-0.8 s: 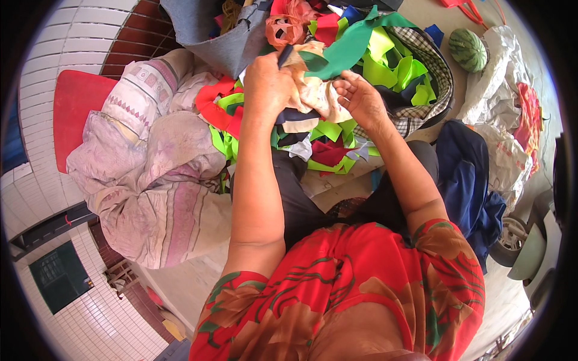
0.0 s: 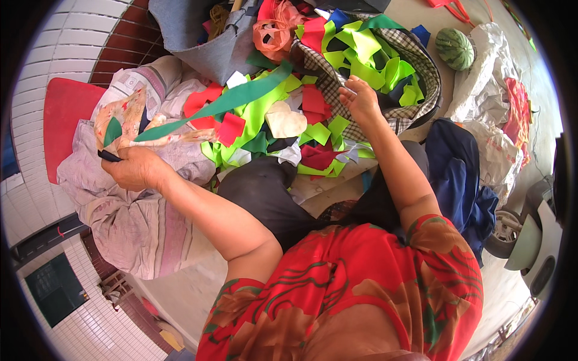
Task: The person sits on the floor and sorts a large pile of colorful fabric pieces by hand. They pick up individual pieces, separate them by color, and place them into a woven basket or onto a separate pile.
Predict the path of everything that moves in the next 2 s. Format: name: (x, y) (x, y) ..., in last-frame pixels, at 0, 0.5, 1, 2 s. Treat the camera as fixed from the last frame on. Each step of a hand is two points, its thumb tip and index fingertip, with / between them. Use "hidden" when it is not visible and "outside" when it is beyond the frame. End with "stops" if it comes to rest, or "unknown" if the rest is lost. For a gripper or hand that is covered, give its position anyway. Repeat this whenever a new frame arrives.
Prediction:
bunch of floral, navy and green fabric scraps: (126, 125) (248, 132) stops
lime green fabric piece: (364, 47) (359, 57) (357, 52) (332, 46)
left hand: (130, 138)/(120, 142) (216, 67)/(205, 60) (215, 62)/(207, 58) (298, 67)/(280, 49)
right hand: (352, 79)/(351, 76) (369, 71)/(375, 67) (361, 82)/(376, 60) (366, 44)/(364, 42)

